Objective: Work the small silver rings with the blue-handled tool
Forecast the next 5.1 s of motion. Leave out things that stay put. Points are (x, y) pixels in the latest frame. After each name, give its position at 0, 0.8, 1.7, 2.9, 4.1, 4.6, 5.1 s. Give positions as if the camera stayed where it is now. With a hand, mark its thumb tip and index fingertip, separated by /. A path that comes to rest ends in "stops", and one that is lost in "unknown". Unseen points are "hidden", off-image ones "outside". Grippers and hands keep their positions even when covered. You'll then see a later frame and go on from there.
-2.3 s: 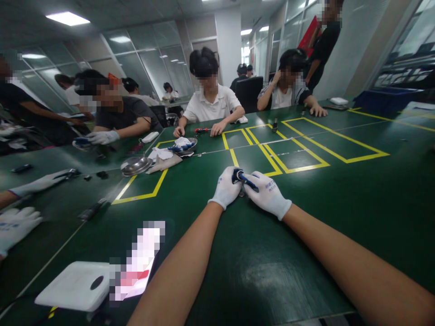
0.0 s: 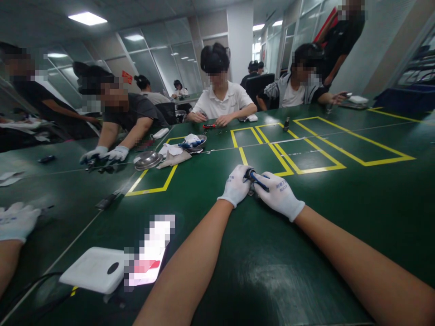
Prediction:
black cylindrical part with metal end: hidden hidden hidden hidden (356, 157) (356, 157) (345, 159)
right hand: (255, 184)/(251, 177) (256, 183)/(251, 176) (255, 185)/(249, 179) (252, 187)/(252, 189) (253, 186)/(252, 186) (308, 158)/(312, 152) (345, 161)/(348, 155)

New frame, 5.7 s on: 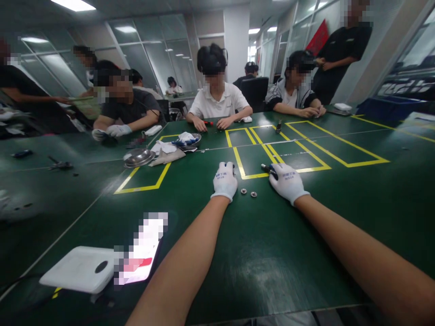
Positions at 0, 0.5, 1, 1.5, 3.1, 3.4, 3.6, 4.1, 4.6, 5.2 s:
black cylindrical part with metal end: (271, 170) (265, 169) (265, 169) (263, 169) (265, 169) (266, 169) (267, 169) (268, 168) (256, 169) (235, 166)
left hand: (234, 175)/(234, 169) (222, 171)/(220, 172) (144, 184)/(135, 185) (95, 204)/(86, 206) unknown
right hand: (271, 174)/(270, 168) (265, 177)/(264, 167) (265, 177)/(264, 168) (264, 177)/(263, 168) (264, 177)/(264, 167) (265, 176)/(264, 168) (265, 177)/(264, 168) (266, 173)/(265, 166) (256, 172)/(256, 170) (253, 191)/(252, 191)

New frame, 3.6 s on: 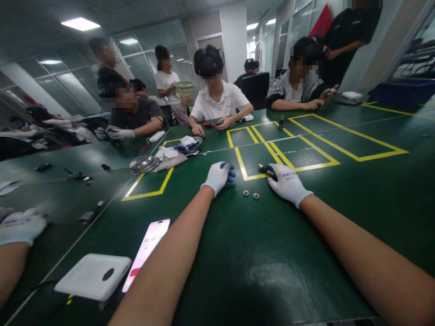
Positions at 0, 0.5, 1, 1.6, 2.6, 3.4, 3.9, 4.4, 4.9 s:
black cylindrical part with metal end: (267, 170) (268, 169) (254, 172) (232, 169) (242, 175) stops
small silver ring: (256, 196) (256, 196) (256, 196) hidden (249, 178) hidden hidden hidden hidden
left hand: (229, 162)/(232, 168) (236, 168)/(238, 170) (255, 182)/(256, 163) (238, 173)/(233, 164) (249, 180)/(242, 170) (248, 178)/(247, 170) (247, 179)/(247, 171) (247, 179)/(248, 171) (244, 178)/(244, 170)
right hand: (268, 176)/(266, 167) (268, 172)/(268, 166) (257, 173)/(257, 171) (255, 193)/(255, 192) (255, 179)/(248, 173) (253, 181)/(247, 175) (253, 180)/(248, 175) (252, 180)/(248, 176) (250, 185)/(244, 177)

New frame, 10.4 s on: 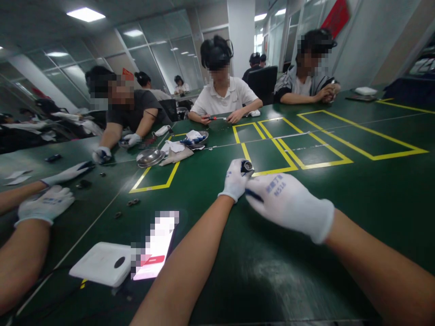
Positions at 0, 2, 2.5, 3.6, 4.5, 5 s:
black cylindrical part with metal end: (247, 167) (278, 167) (282, 165) (284, 165) (271, 171) (264, 174)
left hand: (251, 171)/(248, 164) (253, 167)/(248, 171) (276, 189)/(267, 172) (272, 193)/(273, 184) (302, 185)/(301, 183) (293, 202)/(296, 197)
right hand: (248, 188)/(250, 184) (269, 165)/(271, 167) (275, 161)/(276, 165) (276, 162)/(277, 166) unknown

